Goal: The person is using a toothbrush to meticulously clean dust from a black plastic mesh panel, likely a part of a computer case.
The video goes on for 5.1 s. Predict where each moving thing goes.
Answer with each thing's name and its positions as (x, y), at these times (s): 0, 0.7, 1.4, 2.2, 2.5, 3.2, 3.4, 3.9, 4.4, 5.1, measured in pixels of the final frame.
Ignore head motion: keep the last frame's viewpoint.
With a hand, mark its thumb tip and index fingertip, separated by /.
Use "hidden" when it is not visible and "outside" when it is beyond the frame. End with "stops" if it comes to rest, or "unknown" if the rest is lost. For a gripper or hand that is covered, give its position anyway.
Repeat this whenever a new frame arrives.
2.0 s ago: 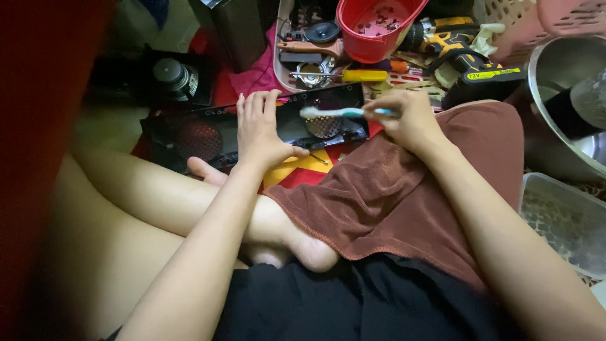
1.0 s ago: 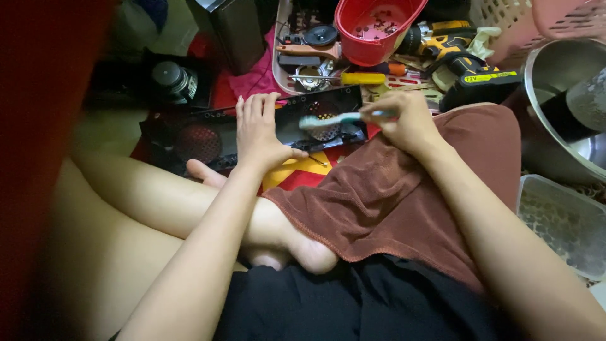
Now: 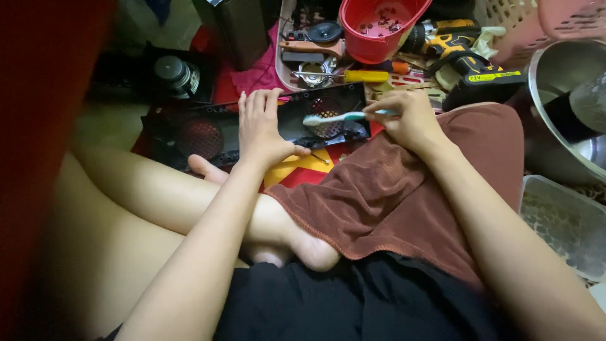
white and teal toothbrush: (353, 116) (352, 113) (353, 118) (353, 112) (352, 122) (355, 115) (356, 119) (361, 114) (363, 112) (367, 111)
right hand: (366, 119)/(365, 115) (367, 115)/(365, 110) (367, 120)/(365, 114) (367, 116)/(366, 109) (369, 123)/(367, 116) (371, 116)/(371, 111) (371, 120)/(372, 114) (382, 115)/(384, 102) (374, 106)/(380, 96) (391, 83)/(393, 95)

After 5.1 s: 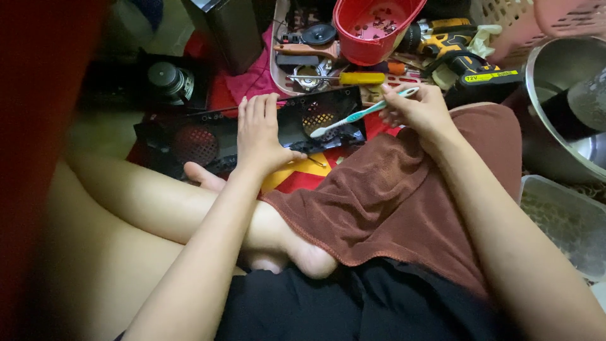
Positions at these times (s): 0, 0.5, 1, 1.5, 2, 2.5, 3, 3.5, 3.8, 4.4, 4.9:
white and teal toothbrush: (362, 114) (368, 102) (371, 104) (367, 111) (369, 109) (375, 107) (374, 103) (377, 112) (376, 102) stops
right hand: (385, 86)/(388, 97) (398, 73)/(395, 88) (403, 70)/(395, 88) (393, 76)/(390, 93) (400, 74)/(394, 90) (408, 72)/(404, 88) stops

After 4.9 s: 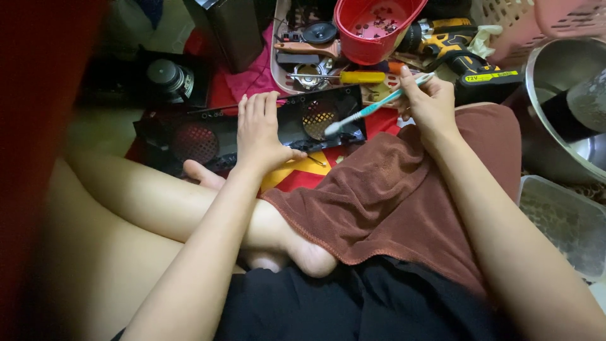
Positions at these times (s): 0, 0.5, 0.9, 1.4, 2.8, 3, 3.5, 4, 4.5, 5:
white and teal toothbrush: (376, 106) (375, 107) (377, 103) (379, 108) (385, 99) (398, 93) (401, 87) (401, 89) stops
right hand: (406, 70)/(400, 88) (404, 72)/(398, 85) (409, 68)/(401, 89) (408, 69)/(401, 89) (418, 64)/(408, 80) (436, 57)/(422, 76) (442, 55)/(429, 75) (441, 57)/(427, 76) (439, 58)/(428, 76) (436, 57)/(424, 78)

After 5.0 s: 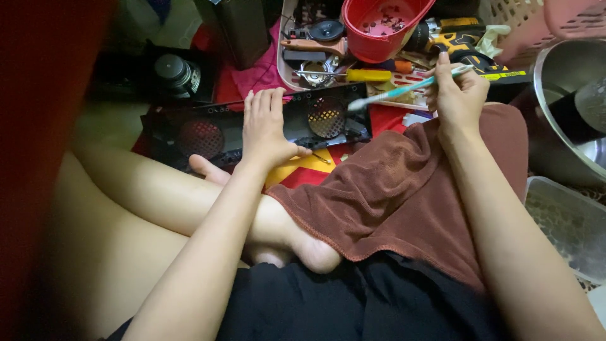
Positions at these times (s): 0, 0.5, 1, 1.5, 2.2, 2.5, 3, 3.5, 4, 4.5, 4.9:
white and teal toothbrush: (406, 90) (404, 88) (404, 87) (404, 90) (401, 95) (397, 98) (387, 94) (367, 110) (375, 101) (371, 105) (377, 96)
right hand: (445, 54)/(432, 76) (442, 56)/(429, 74) (444, 55)/(430, 75) (445, 56)/(432, 74) (438, 58)/(426, 78) (433, 61)/(423, 79) (419, 66)/(413, 79) (390, 80)/(389, 92) (398, 86)/(401, 83) (395, 83)/(392, 88) (405, 72)/(401, 83)

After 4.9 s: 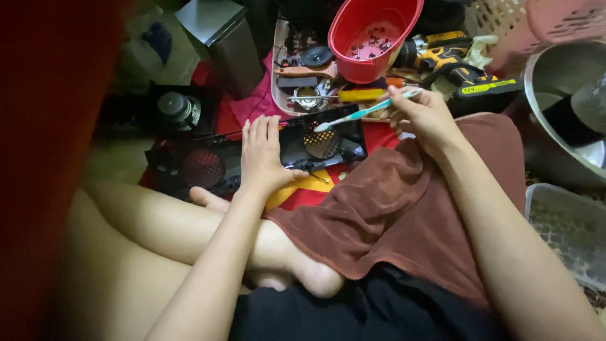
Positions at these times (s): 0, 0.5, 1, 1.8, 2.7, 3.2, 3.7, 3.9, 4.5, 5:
white and teal toothbrush: (365, 112) (360, 124) (351, 136) (348, 116) (348, 120) (343, 134) (348, 120) (345, 123) (345, 126) (336, 139)
black plastic mesh panel: (259, 154) (259, 154) (268, 147) (266, 149) (270, 149) stops
left hand: (304, 175)/(278, 117) (303, 177)/(277, 117) (296, 176)/(292, 113) (298, 181)/(268, 107) (294, 179)/(270, 114) (294, 179)/(271, 114) stops
right hand: (389, 88)/(386, 98) (385, 98)/(381, 104) (373, 104)/(370, 115) (377, 101)/(373, 101) (377, 99)/(370, 105) (366, 107)/(360, 113) (377, 99)/(370, 104) (374, 105)/(366, 108) (372, 109)/(365, 112) (361, 124)/(355, 123)

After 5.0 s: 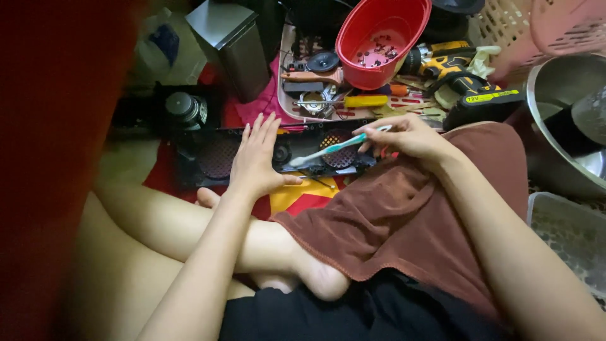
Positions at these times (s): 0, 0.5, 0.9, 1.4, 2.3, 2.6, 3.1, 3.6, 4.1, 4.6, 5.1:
white and teal toothbrush: (341, 145) (344, 131) (341, 143) (342, 136) (340, 145) (345, 143) (336, 150) (344, 136) (344, 138) (339, 150) (341, 139)
right hand: (366, 130)/(360, 129) (374, 119)/(369, 117) (368, 128)/(362, 126) (371, 126)/(363, 119) (361, 144)/(356, 139) (367, 133)/(364, 134) (357, 150)/(355, 139) (368, 131)/(366, 121) (366, 135)/(366, 125) (362, 141)/(361, 133) (364, 133)/(365, 125)

